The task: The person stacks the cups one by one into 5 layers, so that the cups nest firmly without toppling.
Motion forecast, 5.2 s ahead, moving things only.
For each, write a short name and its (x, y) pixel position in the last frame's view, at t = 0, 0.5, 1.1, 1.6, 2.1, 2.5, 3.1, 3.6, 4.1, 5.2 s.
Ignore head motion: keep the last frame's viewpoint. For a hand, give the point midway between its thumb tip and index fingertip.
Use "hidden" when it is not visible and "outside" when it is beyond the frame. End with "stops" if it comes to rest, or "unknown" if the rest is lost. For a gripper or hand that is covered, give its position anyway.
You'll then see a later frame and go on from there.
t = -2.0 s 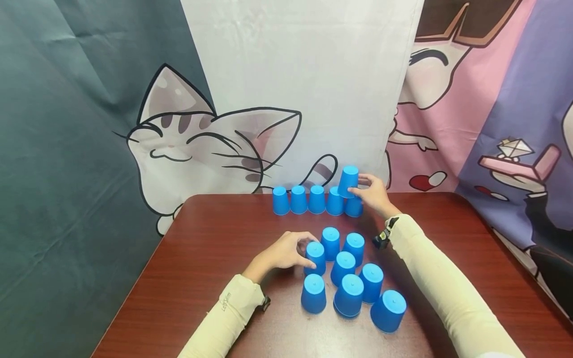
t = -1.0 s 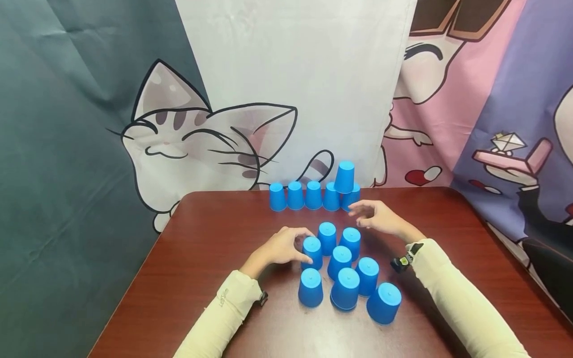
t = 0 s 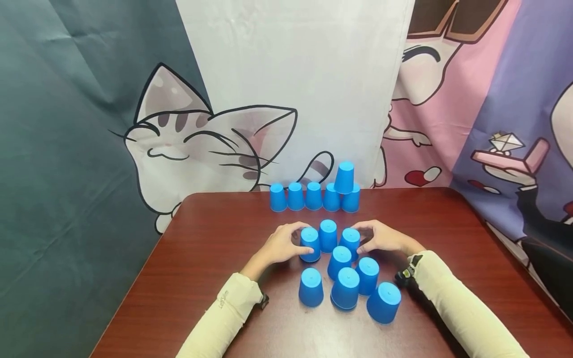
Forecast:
blue plastic cup: (310, 245) (307, 237) (303, 235) (300, 232) (296, 230) (294, 228) (293, 228) (293, 229) (291, 230) (287, 230)
blue plastic cup: (350, 243) (349, 238) (347, 224) (347, 215) (340, 214) (332, 213) (325, 196) (316, 192) (309, 186) (303, 176)
left hand: (312, 240) (307, 232) (302, 229) (299, 226) (296, 225) (294, 223) (293, 223) (293, 224) (291, 224) (287, 224)
right hand: (351, 244) (351, 238) (351, 220) (351, 212) (344, 211) (336, 210) (328, 194) (321, 188) (313, 184) (307, 173)

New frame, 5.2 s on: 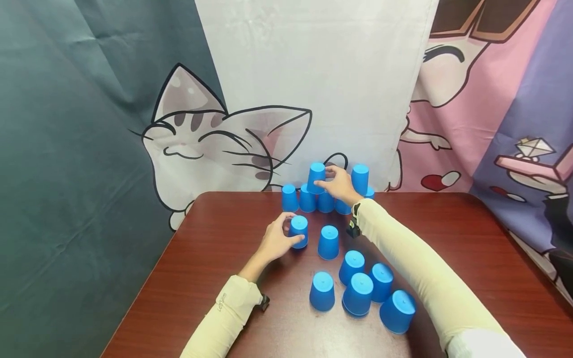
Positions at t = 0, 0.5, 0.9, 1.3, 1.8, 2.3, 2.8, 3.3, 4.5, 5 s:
blue plastic cup: (299, 232) (297, 233) (297, 233) (300, 233) (297, 229) (297, 221) (295, 205) (296, 192) (296, 178) (294, 179)
left hand: (299, 226) (297, 227) (297, 227) (299, 226) (296, 222) (295, 213) (292, 197) (293, 183) (292, 169) (290, 172)
right hand: (320, 175) (321, 175) (329, 181) (340, 197) (354, 213) (357, 222) (367, 234) (373, 246) (377, 255) (377, 256)

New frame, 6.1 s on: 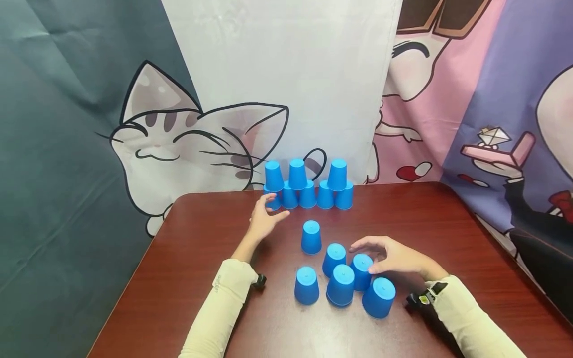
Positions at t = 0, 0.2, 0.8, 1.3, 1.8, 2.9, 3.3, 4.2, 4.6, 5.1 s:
blue plastic cup: (361, 271) (361, 271) (355, 266) (353, 252) (346, 229) (317, 187) (315, 183) (316, 179) stops
left hand: (280, 203) (295, 213) (309, 227) (312, 229) (307, 226) stops
right hand: (360, 259) (360, 262) (356, 260) (355, 243) (347, 218) (319, 176) (317, 172) (317, 168) (317, 166) (320, 164)

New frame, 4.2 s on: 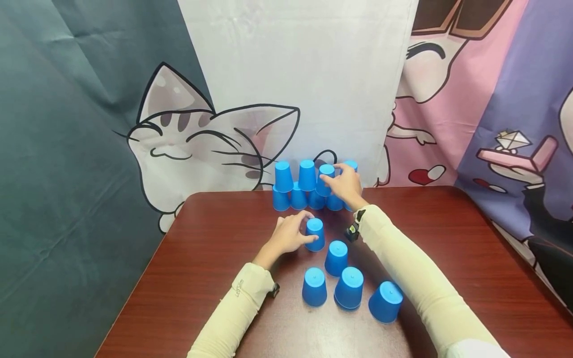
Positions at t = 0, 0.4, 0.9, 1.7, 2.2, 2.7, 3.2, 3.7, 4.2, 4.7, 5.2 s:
blue plastic cup: (315, 235) (314, 235) (315, 235) (315, 234) (315, 234) (314, 234) (314, 235) (314, 231) (310, 218) (302, 197) (295, 180)
left hand: (315, 229) (315, 229) (315, 229) (315, 229) (314, 228) (314, 229) (314, 229) (313, 225) (310, 212) (302, 189) (295, 170)
right hand: (328, 169) (328, 167) (330, 166) (334, 176) (333, 192) (336, 216) (340, 240) (340, 251) (341, 255) stops

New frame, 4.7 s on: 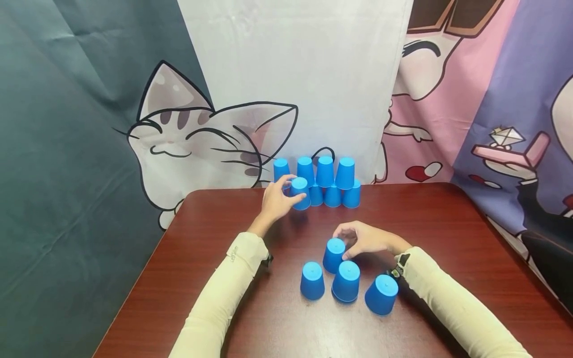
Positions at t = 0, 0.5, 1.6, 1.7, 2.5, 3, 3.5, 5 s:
blue plastic cup: (300, 194) (294, 177) (290, 148) stops
left hand: (300, 186) (293, 167) (288, 137) (288, 138) (287, 144) (281, 148) (275, 167) (295, 208)

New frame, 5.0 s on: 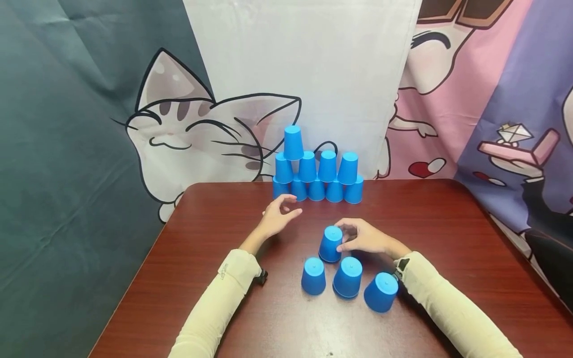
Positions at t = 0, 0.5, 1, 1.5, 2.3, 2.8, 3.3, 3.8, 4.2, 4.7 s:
blue plastic cup: (331, 244) (335, 227) (336, 211) (338, 205) (342, 198) (334, 164) (325, 141) (318, 140) stops
left hand: (298, 204) (310, 222) (318, 267) stops
right hand: (335, 241) (339, 223) (340, 208) (342, 200) (348, 192) (339, 156) (327, 134) (320, 132) stops

